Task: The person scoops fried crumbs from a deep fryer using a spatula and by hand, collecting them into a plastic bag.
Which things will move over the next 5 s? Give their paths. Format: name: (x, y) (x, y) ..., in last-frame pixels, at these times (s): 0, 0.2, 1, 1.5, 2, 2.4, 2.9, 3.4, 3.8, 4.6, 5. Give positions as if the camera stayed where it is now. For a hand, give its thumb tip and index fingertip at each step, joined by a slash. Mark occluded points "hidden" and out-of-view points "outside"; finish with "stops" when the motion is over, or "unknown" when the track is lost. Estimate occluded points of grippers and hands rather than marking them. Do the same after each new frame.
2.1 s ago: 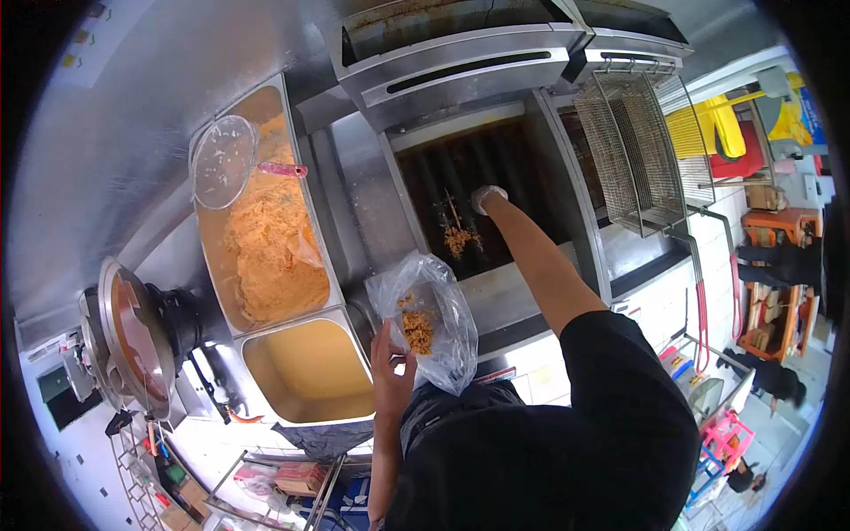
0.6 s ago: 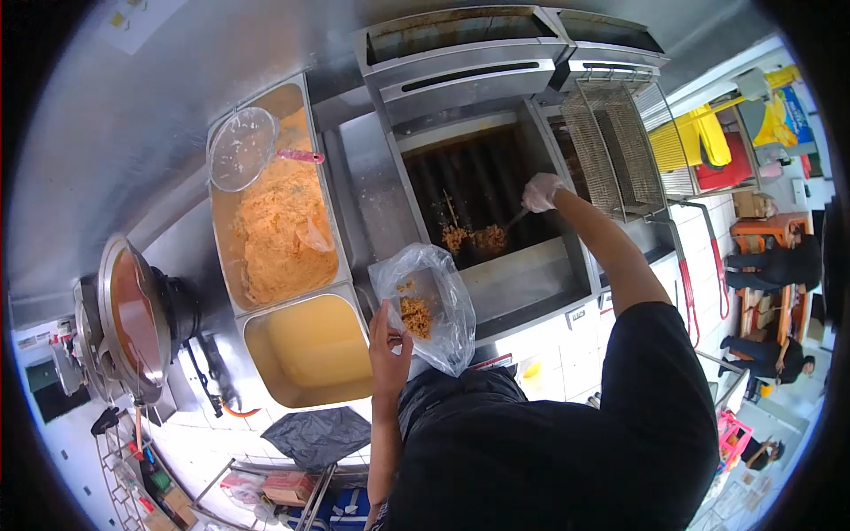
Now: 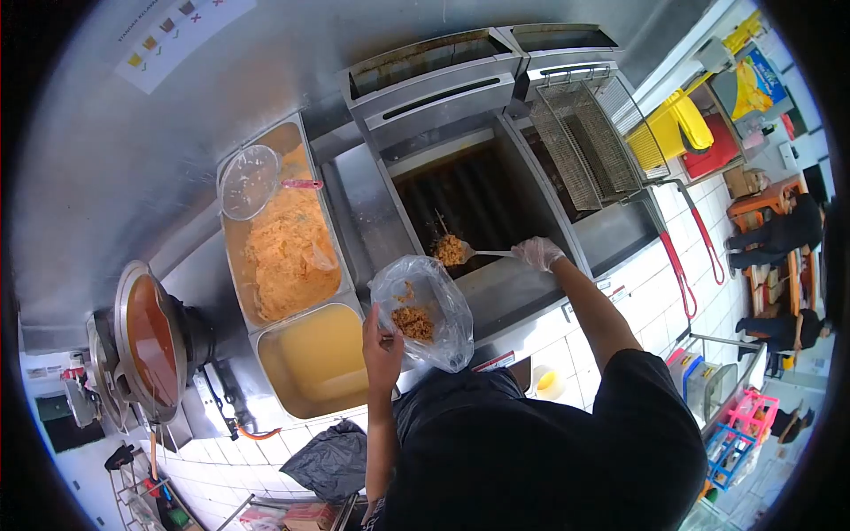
metal slotted spatula: (489, 252) (491, 245) (477, 310) (489, 280) (501, 251) (472, 190) hidden hidden hidden (504, 247) (499, 254)
clear plastic bag of crumbs: (422, 313) (423, 314) (435, 315) (432, 319) (434, 306) (426, 300) (421, 294) (424, 300) (426, 304) (430, 308) (430, 312)
left hand: (398, 335)/(374, 306) (400, 335)/(377, 307) (408, 333)/(385, 302) (407, 329)/(389, 302) (412, 337)/(393, 307) (411, 334)/(391, 302) (413, 333)/(395, 300) (415, 337)/(396, 305) (415, 340)/(396, 310) stops
right hand: (514, 252)/(522, 255) (527, 245)/(533, 252) (512, 318)/(507, 311) (522, 347)/(522, 335) (533, 294)/(531, 295) (493, 209)/(494, 210) (456, 211)/(458, 210) (486, 250)/(481, 249) (492, 249)/(489, 249) (530, 252)/(521, 250) (531, 259)/(522, 256)

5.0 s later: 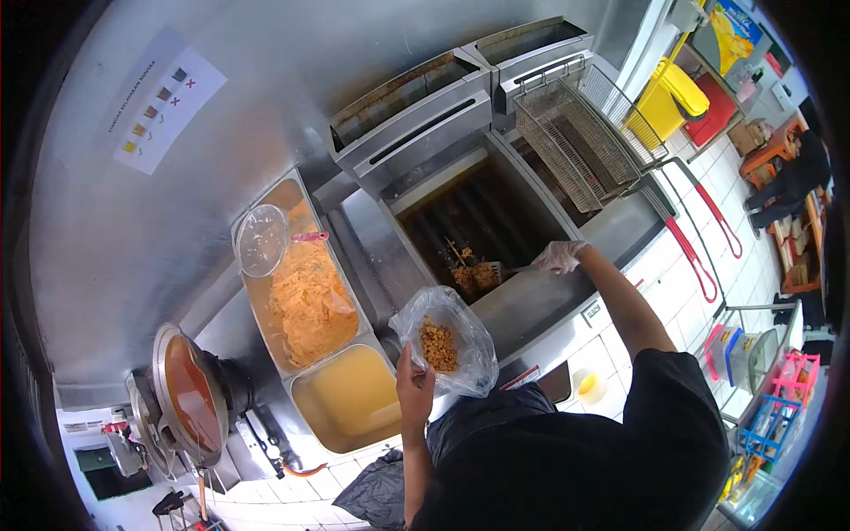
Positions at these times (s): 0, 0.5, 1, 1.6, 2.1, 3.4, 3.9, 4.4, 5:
metal slotted spatula: (511, 271) (497, 264) (482, 337) (496, 270) hidden hidden hidden (483, 218) (481, 232)
right hand: (543, 270)/(535, 269) (549, 291)/(534, 278) (540, 343)/(518, 333) (541, 307)/(533, 301) (474, 248)/(475, 237) (440, 240)/(441, 237) (478, 244)/(477, 242) (499, 228)/(491, 219) (484, 256)/(484, 239)

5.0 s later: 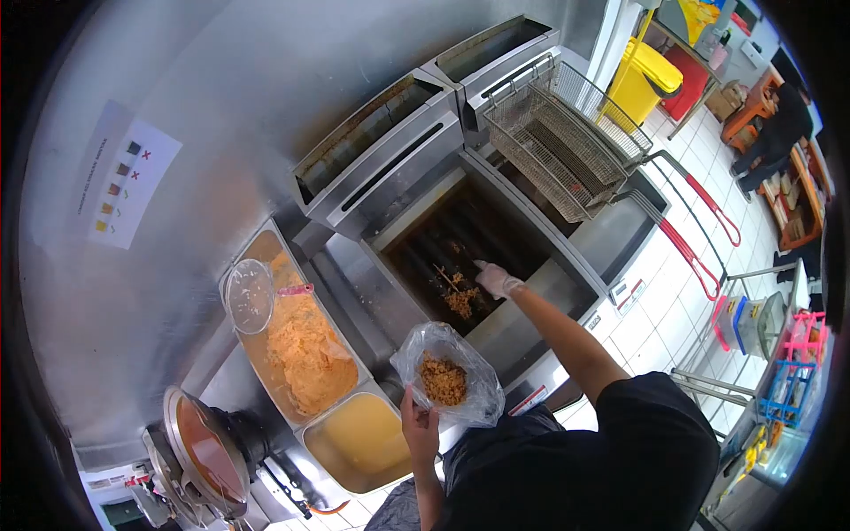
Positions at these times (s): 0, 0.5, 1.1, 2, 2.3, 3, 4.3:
clear plastic bag of crumbs: (448, 376) (444, 370) (442, 373) (444, 374) (448, 372) (444, 371) (467, 392)
left hand: (438, 412)/(410, 388) (434, 407)/(409, 385) (438, 411)/(412, 389) (438, 413)/(414, 392) (440, 409)/(414, 386) (439, 407)/(414, 385) (451, 425)/(431, 399)
right hand: (475, 282)/(473, 263) (447, 256)/(445, 256) (469, 261)/(470, 263) (476, 269)/(474, 269) (485, 281)/(482, 281) (472, 262)/(470, 262) (535, 298)/(531, 296)

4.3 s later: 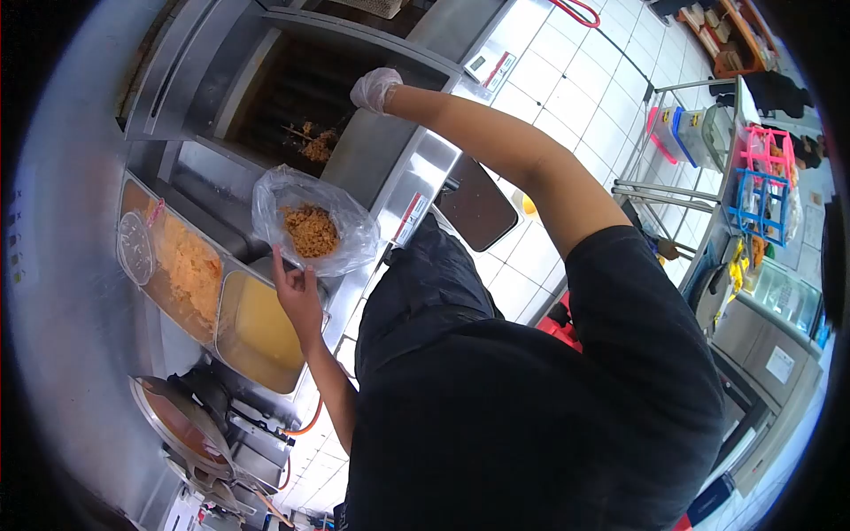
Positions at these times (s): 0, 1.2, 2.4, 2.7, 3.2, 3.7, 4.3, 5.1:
clear plastic bag of crumbs: (313, 224) (300, 235) (277, 207) stops
left hand: (310, 270)/(276, 247) (305, 280)/(282, 262) (291, 247)/(264, 228) (293, 245)/(267, 226) (292, 249)/(266, 231) stops
right hand: (370, 102)/(368, 103) (360, 89)/(355, 87) (308, 108)/(314, 108) (328, 122)/(332, 122) (321, 119)/(325, 122) (318, 97)/(323, 94) (304, 111)/(307, 108) (339, 115)/(340, 115)

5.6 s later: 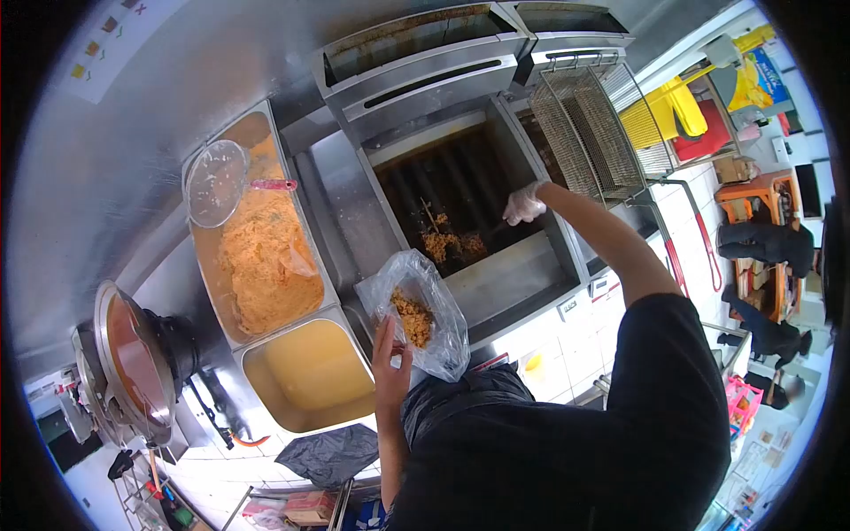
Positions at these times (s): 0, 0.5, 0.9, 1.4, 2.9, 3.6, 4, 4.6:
metal slotted spatula: (491, 234) (497, 248) (490, 259) (468, 342) hidden (476, 208) (471, 256) (475, 251)
right hand: (520, 226)/(515, 223) (529, 259)/(521, 260) (527, 284)/(517, 274) (506, 364)/(496, 342) (461, 220)/(460, 219) (506, 217)/(499, 216) (498, 274)/(489, 263) (505, 268)/(496, 252)

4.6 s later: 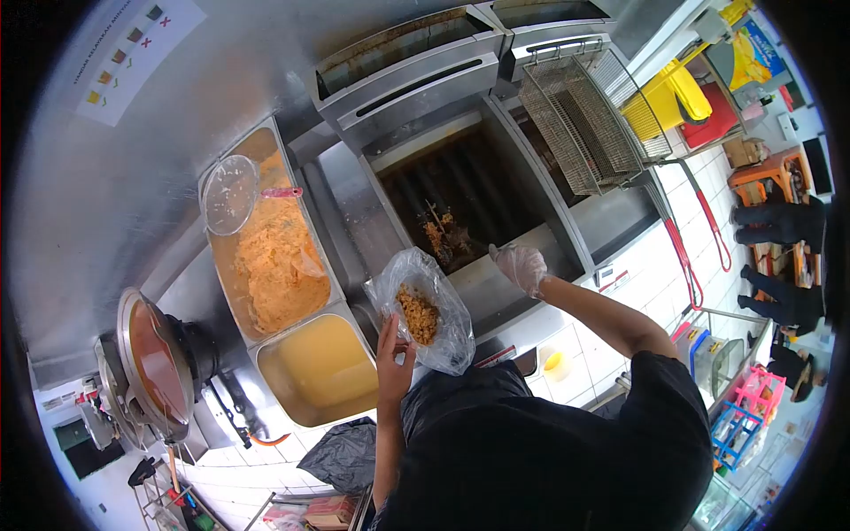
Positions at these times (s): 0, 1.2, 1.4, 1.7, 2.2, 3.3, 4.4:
metal slotted spatula: (475, 246) (477, 248) (484, 256) (456, 226) (463, 270) (486, 218) hidden
right hand: (505, 260)/(496, 246) (503, 253)/(501, 249) (516, 259)/(516, 258) (486, 241)/(475, 229) (487, 281)/(487, 279) (511, 226)/(512, 226) (483, 184)/(497, 167)

